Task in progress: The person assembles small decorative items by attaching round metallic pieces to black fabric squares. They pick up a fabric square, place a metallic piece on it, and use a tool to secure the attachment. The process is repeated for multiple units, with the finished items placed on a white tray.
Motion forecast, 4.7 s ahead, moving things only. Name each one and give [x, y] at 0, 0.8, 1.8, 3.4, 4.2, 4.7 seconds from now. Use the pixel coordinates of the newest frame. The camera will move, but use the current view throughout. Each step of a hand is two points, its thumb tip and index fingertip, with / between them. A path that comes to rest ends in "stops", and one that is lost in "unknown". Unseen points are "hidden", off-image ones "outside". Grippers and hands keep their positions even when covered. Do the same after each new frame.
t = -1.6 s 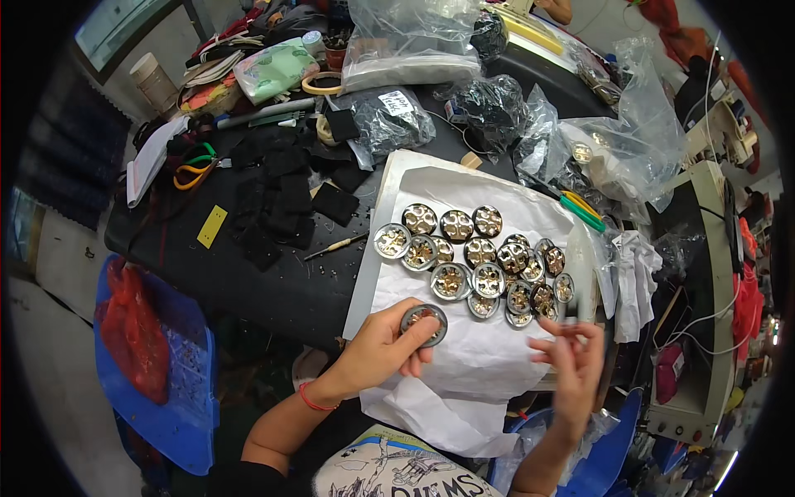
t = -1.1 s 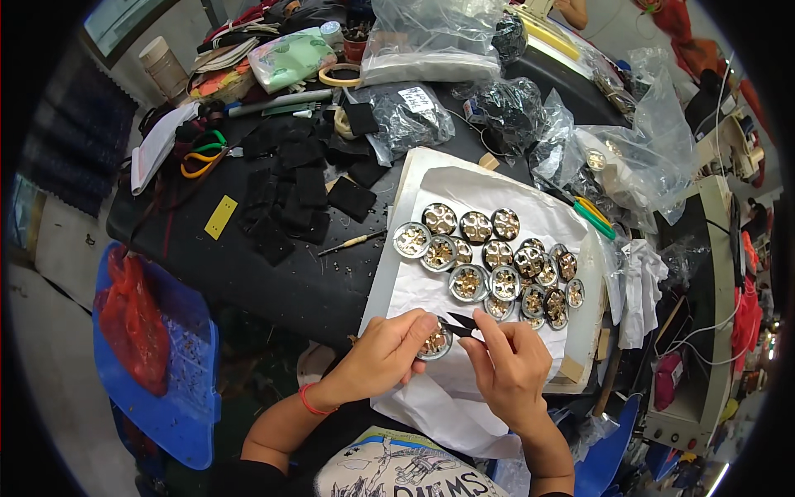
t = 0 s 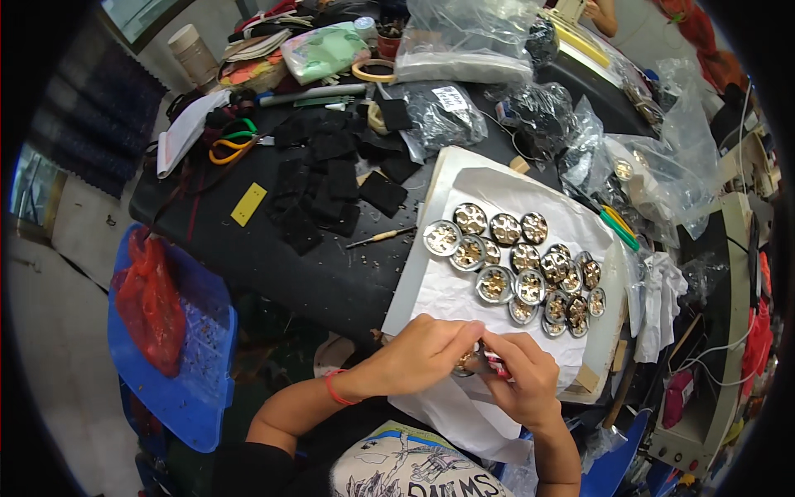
red-handled snips: [493, 362] [493, 312] [488, 353] [508, 318] [510, 364] [498, 361]
round metal emblem: [466, 359] [452, 318] [449, 336] [473, 330] [477, 353] [470, 353]
black fabric square: hidden hidden hidden [457, 320] [478, 336] [473, 343]
left hand: [480, 325]/[467, 353] [429, 290]/[463, 329] [450, 303]/[449, 351] [458, 333]/[472, 312] [464, 332]/[479, 326] [464, 333]/[480, 334]
right hand: [486, 365]/[485, 337] [486, 321]/[506, 293] [475, 357]/[482, 325] [471, 336]/[479, 312] [470, 358]/[504, 339] [467, 362]/[485, 344]

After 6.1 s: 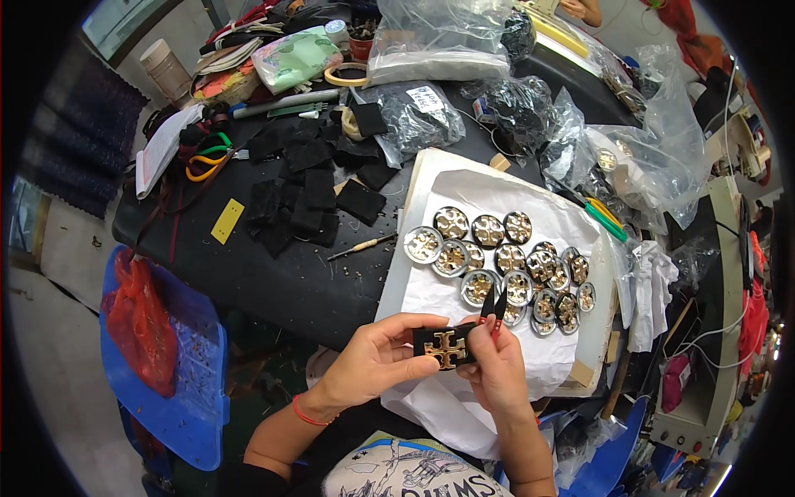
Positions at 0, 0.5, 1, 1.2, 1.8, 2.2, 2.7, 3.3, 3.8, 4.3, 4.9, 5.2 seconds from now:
red-handled snips: [492, 314] [480, 345] [489, 322] [487, 357] [495, 318] [490, 325] [452, 368] [576, 248] [525, 279] [475, 311] [469, 339] [474, 346]
round metal emblem: [445, 348] [442, 338] hidden hidden hidden hidden hidden hidden [568, 241] stops
black fabric square: [442, 340] [453, 336] [449, 356] [442, 360] [438, 331] [429, 340] [415, 347] [566, 232] [566, 244] stops
round metal emblem: [422, 245] [422, 245] [422, 245] [422, 245] [422, 245] [422, 245] [422, 245] [432, 245] [481, 294] [435, 313] [438, 329] [450, 338]
left hand: [436, 364]/[442, 324] [429, 344]/[428, 307] [437, 363]/[448, 338] [441, 363]/[447, 336] [454, 354]/[438, 299] [442, 353]/[444, 317] [432, 364]/[436, 319] [437, 271]/[441, 227] [477, 318]/[469, 275] [427, 288]/[439, 318] [438, 301]/[439, 334] [448, 304]/[452, 338]
right hand: [461, 337]/[458, 328] [450, 354]/[457, 337] [459, 329]/[460, 328] [456, 344]/[457, 337] [462, 317]/[466, 321] [452, 334]/[454, 328] [448, 363]/[446, 335] [584, 256]/[585, 228] [493, 293]/[487, 291] [473, 322]/[489, 295] [470, 348]/[481, 327] [470, 348]/[469, 327]

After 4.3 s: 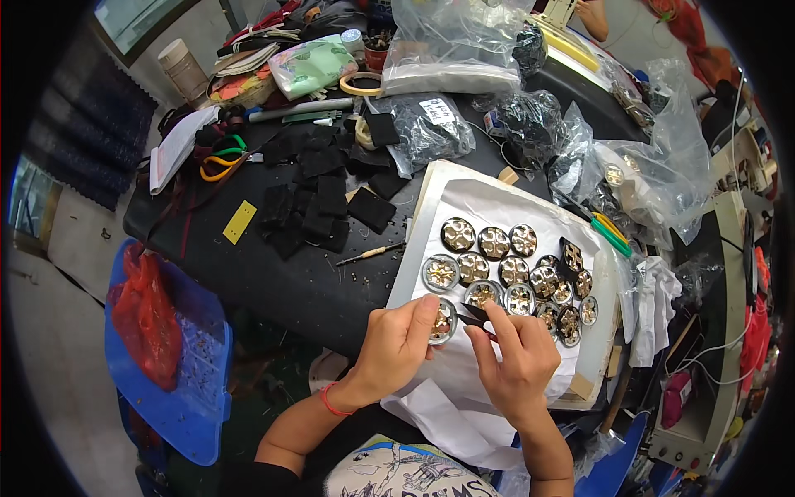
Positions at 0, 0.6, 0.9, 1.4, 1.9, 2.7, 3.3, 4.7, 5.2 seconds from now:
red-handled snips: [478, 321] [471, 348] [476, 355] [479, 322] [486, 339] [469, 357] [493, 357] [491, 322] [509, 354]
round metal emblem: [440, 321] [441, 336] [453, 345] [432, 318] [431, 332] [435, 342] [450, 352] [462, 332] [452, 335]
black fabric square: [332, 195] [332, 195] [332, 195] [332, 195] [332, 195] [332, 195] [330, 193] [452, 327] [456, 318]
left hand: [433, 296]/[443, 326] [443, 309]/[442, 342] [453, 312]/[455, 346] [405, 295]/[454, 299] [418, 292]/[458, 334] [424, 301]/[449, 350] [336, 208]/[343, 182] [448, 339]/[463, 312] [454, 330]/[460, 312]
right hand: [476, 331]/[493, 305] [472, 357]/[484, 336] [472, 356]/[472, 336] [470, 335]/[487, 306] [468, 348]/[487, 321] [457, 358]/[460, 328] [436, 372]/[455, 349] [461, 340]/[476, 307] [473, 344]/[490, 326]

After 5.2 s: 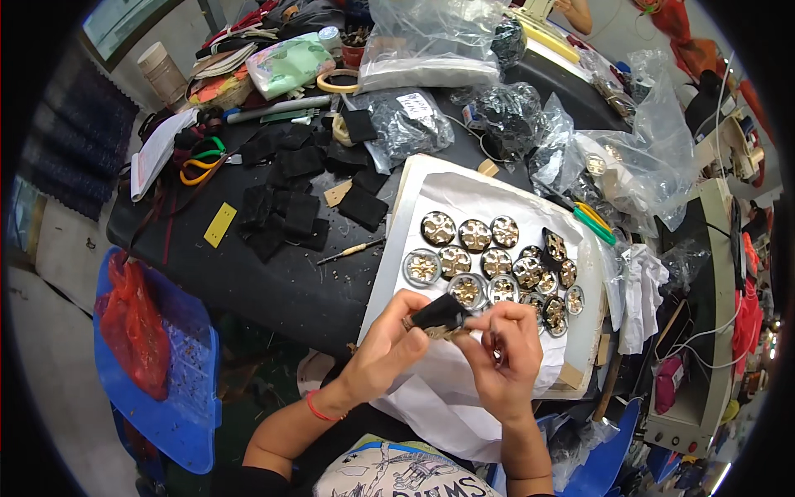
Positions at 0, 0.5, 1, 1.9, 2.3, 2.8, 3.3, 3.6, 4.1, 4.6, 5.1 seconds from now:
red-handled snips: [494, 347] [485, 342] [486, 330] [487, 315] [485, 328] [482, 360] [464, 356] [467, 351] [454, 320] [480, 309] [473, 306]
black fabric square: [439, 313] [441, 329] [436, 328] [432, 324] [429, 332] [423, 325] [423, 342] [423, 343] [419, 329] [446, 292] [471, 192]
round metal emblem: [504, 232] [504, 232] [504, 232] [504, 232] [504, 232] [504, 232] [504, 232] [504, 232] [504, 232] [504, 232] [521, 229]
left hand: [436, 325]/[442, 307] [425, 326]/[442, 317] [430, 345]/[444, 320] [428, 344]/[428, 306] [423, 348]/[420, 316] [419, 337]/[433, 322] [417, 353]/[427, 329] [414, 346]/[423, 316] [418, 348]/[418, 309] [449, 292]/[441, 266] [468, 211]/[456, 199]
right hand: [457, 339]/[473, 319] [453, 348]/[460, 334] [452, 339]/[457, 327] [450, 330]/[452, 323] [439, 351]/[441, 334] [444, 349]/[450, 319] [432, 342]/[438, 331] [436, 330]/[442, 324] [427, 337]/[431, 333] [463, 304]/[467, 301] [520, 237]/[526, 229]

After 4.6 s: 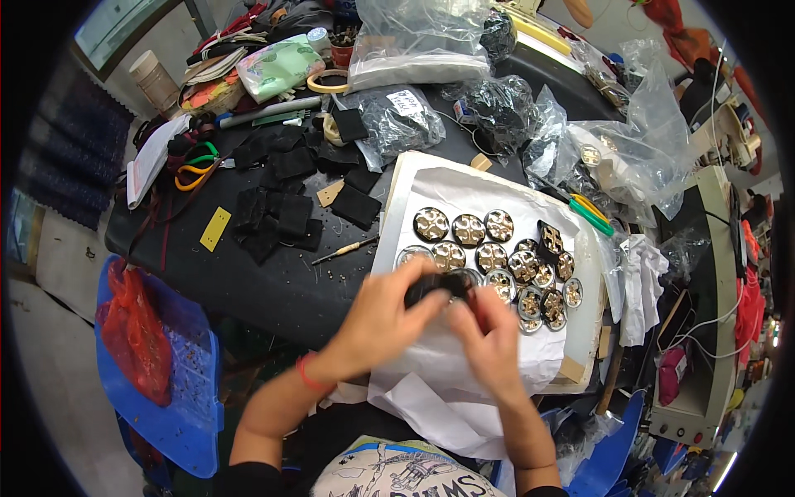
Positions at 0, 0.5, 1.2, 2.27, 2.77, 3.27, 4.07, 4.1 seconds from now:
red-handled snips: [475, 304] [466, 302] [454, 299] [456, 324] [465, 358] [443, 310] [444, 344] [439, 346]
black fabric square: [437, 290] [459, 185] [440, 185] stops
round metal emblem: [498, 225] [514, 222] [417, 312] [407, 331] [417, 338] [398, 322] [399, 340] [399, 342]
left hand: [440, 289]/[432, 262] [457, 205]/[445, 193] [420, 299]/[430, 315] [397, 302]/[418, 330] [419, 314]/[425, 327] [374, 295]/[423, 323] [400, 300]/[393, 352] [401, 301]/[393, 353]
right hand: [456, 300]/[460, 297] [512, 229]/[519, 220] [449, 311]/[460, 279] [440, 333]/[456, 302] [444, 341]/[439, 327] [434, 322]/[453, 289] [445, 354]/[453, 329] [442, 357]/[450, 331]

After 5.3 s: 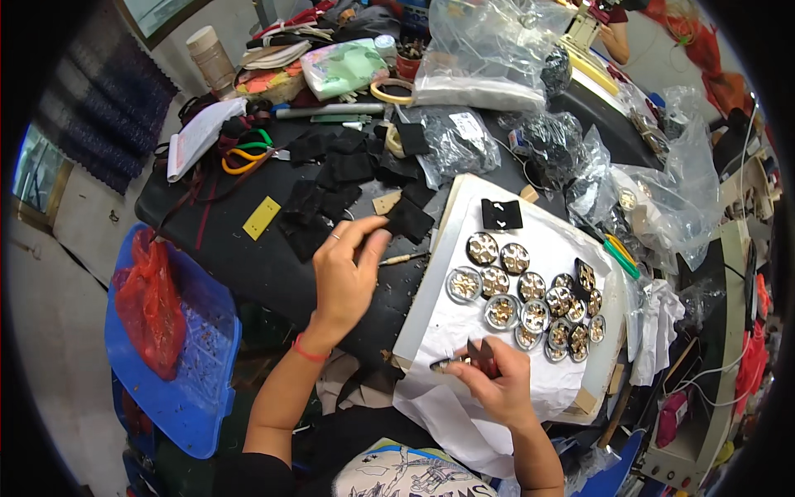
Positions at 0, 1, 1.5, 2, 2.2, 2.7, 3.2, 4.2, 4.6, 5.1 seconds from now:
red-handled snips: [482, 358] [503, 329] [512, 365] [510, 347] [512, 344] [508, 340] [515, 347] [520, 337] [513, 335] [508, 340]
round metal emblem: [447, 365] [467, 347] [471, 354] [467, 352] [469, 355] [470, 349] [478, 356] [484, 345] hidden hidden
black fabric square: hidden [464, 338] [479, 341] [475, 338] [471, 342] [465, 339] [477, 349] [480, 338] [472, 339] [456, 347]
left hand: [387, 242]/[385, 229] [460, 351]/[471, 327] [463, 334]/[474, 333] [463, 331]/[478, 328] [460, 335]/[477, 330] [465, 355]/[476, 327] [467, 363]/[472, 338] [464, 346]/[475, 339] [466, 357]/[470, 317] [469, 357]/[472, 329]
right hand: [449, 370]/[465, 354] [474, 346]/[484, 323] [480, 357]/[488, 341] [475, 354]/[486, 341] [477, 354]/[485, 342] [477, 352]/[484, 334] [478, 365]/[488, 344] [490, 360]/[492, 350] [494, 344]/[495, 325] [480, 341]/[483, 342]

